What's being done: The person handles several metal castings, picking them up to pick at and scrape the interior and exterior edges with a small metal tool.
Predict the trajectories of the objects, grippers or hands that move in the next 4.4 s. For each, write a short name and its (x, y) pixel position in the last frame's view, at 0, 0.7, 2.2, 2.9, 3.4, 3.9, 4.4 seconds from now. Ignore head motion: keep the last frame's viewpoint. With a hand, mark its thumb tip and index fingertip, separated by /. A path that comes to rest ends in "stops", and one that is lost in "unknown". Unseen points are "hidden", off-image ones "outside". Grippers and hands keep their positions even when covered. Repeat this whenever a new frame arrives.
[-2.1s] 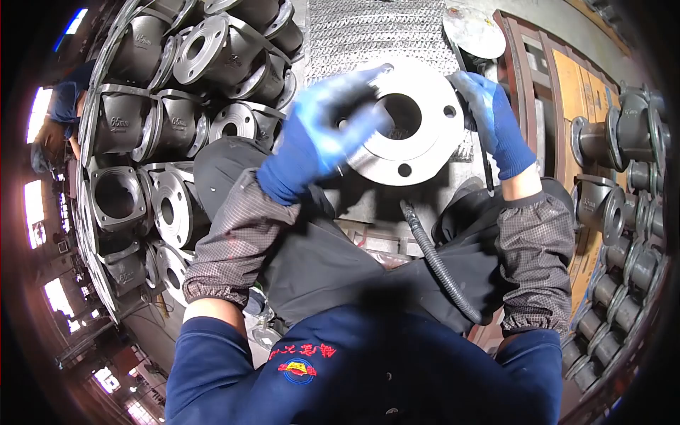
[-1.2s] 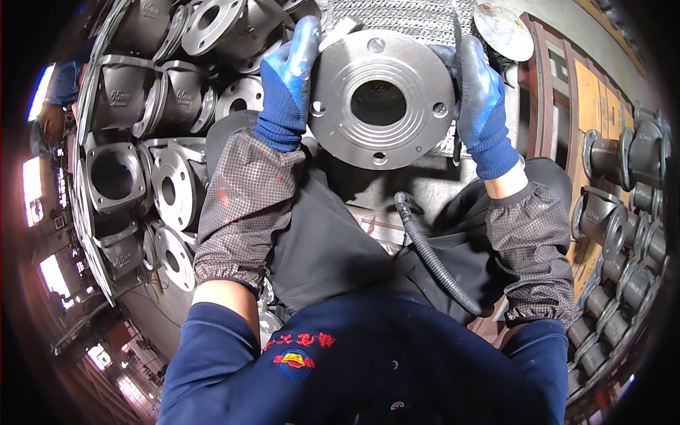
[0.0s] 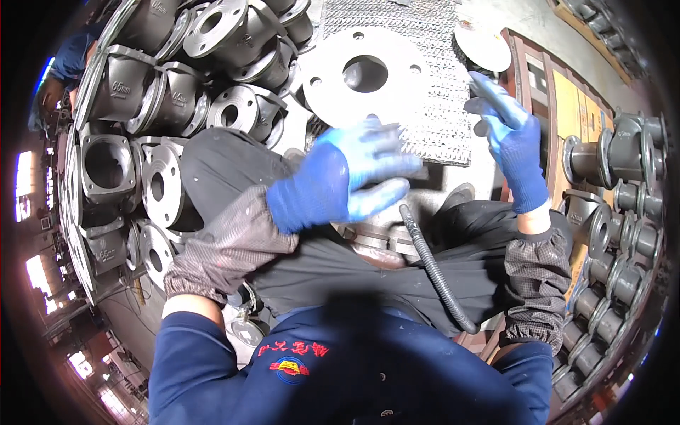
thin metal scraping tool: (494, 112) (483, 102) (496, 91) (462, 111) (443, 123) (449, 130) (454, 130)
left hand: (398, 188)/(419, 152) (400, 132)/(397, 73) (398, 133)/(396, 73) (412, 232)/(420, 209) (399, 237)/(406, 199) (398, 234)/(407, 199) (403, 217)/(410, 196)
right hand: (484, 106)/(475, 76) (472, 94)/(450, 66) (473, 71)/(444, 61) (451, 103)/(426, 78) (430, 116)/(394, 93) (424, 117)/(394, 96) (433, 119)/(398, 98)

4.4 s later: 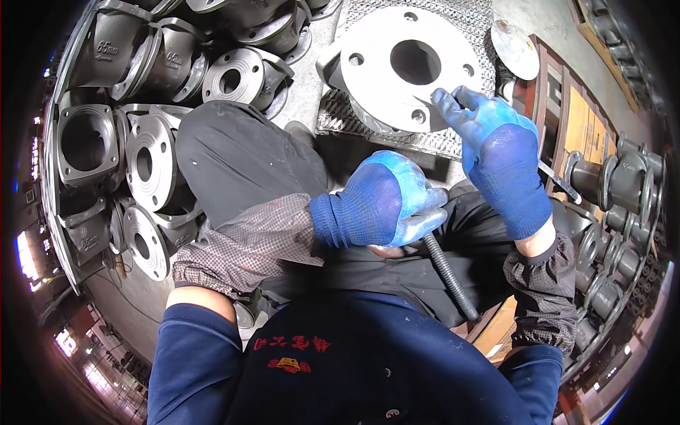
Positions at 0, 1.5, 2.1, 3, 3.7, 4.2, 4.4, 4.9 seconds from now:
gray flanged metal casting: (408, 71) (408, 71) (408, 71) (408, 71) (366, 87) (372, 97) (382, 107) (418, 112)
thin metal scraping tool: (494, 140) (490, 33) (522, 72) (515, 70) (453, 56) (456, 105) (461, 122) (487, 82)
left hand: (428, 220)/(438, 199) (430, 204)/(444, 160) (426, 182)/(437, 135) (456, 120)/(462, 96) (289, 22)/(314, 26) (291, 33)/(318, 48) (317, 55)/(324, 60) (404, 66)/(384, 42)
right hand: (474, 124)/(442, 93) (496, 41)/(479, 6) (523, 74)/(518, 57) (510, 56)/(495, 48) (439, 59)/(426, 50) (442, 113)/(435, 93) (453, 130)/(444, 107) (468, 64)/(458, 45)

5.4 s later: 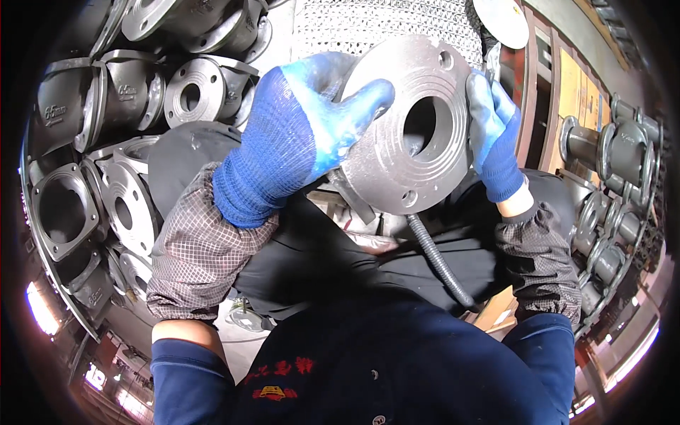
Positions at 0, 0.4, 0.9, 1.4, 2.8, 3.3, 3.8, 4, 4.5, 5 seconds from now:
gray flanged metal casting: (398, 122) (390, 111) (395, 104) (416, 99) (405, 124) (414, 128) (422, 133) (405, 128) (421, 129) (414, 127)
thin metal scraping tool: (493, 85) (498, 64) (528, 84) (522, 71) (561, 177) (566, 186) (563, 196) (555, 180) (553, 203) (543, 101)
left hand: (387, 97)/(365, 75) (424, 126)/(394, 89) (422, 143)/(408, 120) (424, 102)/(406, 73) (463, 119)/(433, 83) (479, 131)/(443, 107) (491, 141)/(461, 108) (487, 137)/(458, 99) (466, 142)/(451, 109) (415, 148)/(411, 102)
right hand: (473, 79)/(459, 72) (487, 66)/(468, 59) (526, 91)/(520, 74) (524, 69)/(518, 61) (509, 156)/(500, 141) (499, 158)/(494, 146) (504, 168)/(496, 158) (496, 162)/(491, 156) (494, 174)/(496, 164) (556, 128)/(543, 98)

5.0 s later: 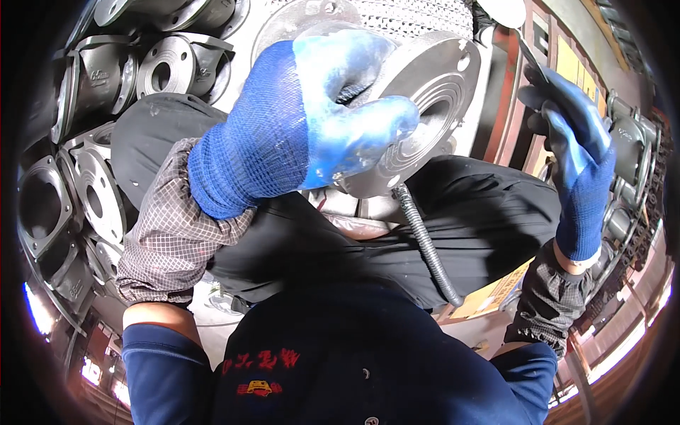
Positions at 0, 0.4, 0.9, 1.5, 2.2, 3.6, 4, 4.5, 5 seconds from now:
gray flanged metal casting: (388, 96) (380, 99) (377, 101) (391, 103) (372, 108) (296, 126) (300, 57) (268, 24) (353, 71)
thin metal scraping tool: (542, 76) (489, 181) (515, 212) (511, 203) (514, 62) (336, 66) (447, 47) (445, 173) (526, 122)
left hand: (386, 119)/(384, 67) (384, 129)/(392, 65) (393, 122)/(388, 62) (398, 134)/(435, 111) (371, 90)/(386, 33) (165, 103)/(206, 103) (254, 2)/outside outside/(210, 6) (339, 9)/outside
right hand: (556, 107)/(541, 73) (491, 188)/(453, 143) (462, 185)/(460, 167) (472, 188)/(457, 151) (506, 49)/(505, 18) (320, 61)/(312, 24) (441, 25)/(425, 2) (451, 114)/(416, 117) (544, 122)/(517, 87)

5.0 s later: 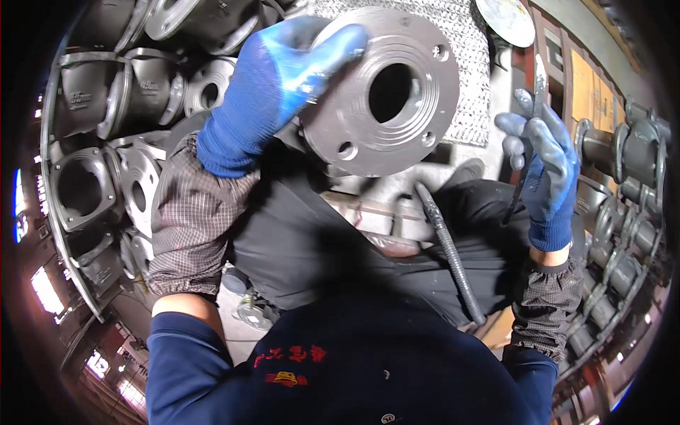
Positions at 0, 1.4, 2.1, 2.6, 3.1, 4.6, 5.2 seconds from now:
gray flanged metal casting: (378, 93) (385, 103) (380, 99) (384, 103) (383, 102) (339, 123) (339, 83)
thin metal scraping tool: (533, 127) (531, 169) (539, 166) (573, 179) (573, 174) (412, 58) (421, 18)
left hand: (362, 42)/(344, 29) (480, 80)/(460, 58) (476, 56)/(448, 55) (456, 85)/(454, 53) (479, 70)/(459, 50) (366, 170)/(360, 130) (284, 114)/(277, 88)
right hand: (548, 124)/(523, 97) (519, 167)/(491, 146) (527, 153)/(493, 128) (492, 142)/(497, 144) (483, 138)/(498, 137) (374, 63)/(366, 24) (370, 16)/(376, 0)

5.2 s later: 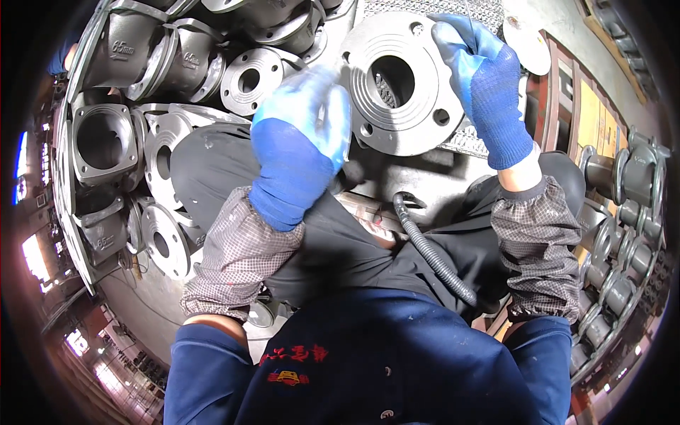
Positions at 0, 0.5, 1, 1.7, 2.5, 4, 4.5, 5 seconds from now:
gray flanged metal casting: (399, 83) (416, 72) (442, 92) (465, 114) (626, 244) (618, 302) hidden hidden
thin metal scraping tool: (473, 42) (503, 40) (513, 128) (599, 238) (623, 307) hidden (629, 143) (556, 105)
gray flanged metal casting: (244, 7) (244, 7) (244, 7) (244, 7) (244, 7) outside outside (350, 37)
left hand: (351, 99)/(347, 76) (339, 83)/(333, 73) (382, 63)/(392, 63) (426, 79)/(441, 54) (639, 230)/(630, 208) outside outside (368, 46)/(350, 12)
right hand: (436, 33)/(438, 22) (470, 27)/(468, 23) (507, 84)/(496, 76) (495, 130)/(486, 114) (627, 284)/(630, 274) (618, 269)/(618, 262) (630, 130)/(626, 102) (550, 89)/(545, 79)

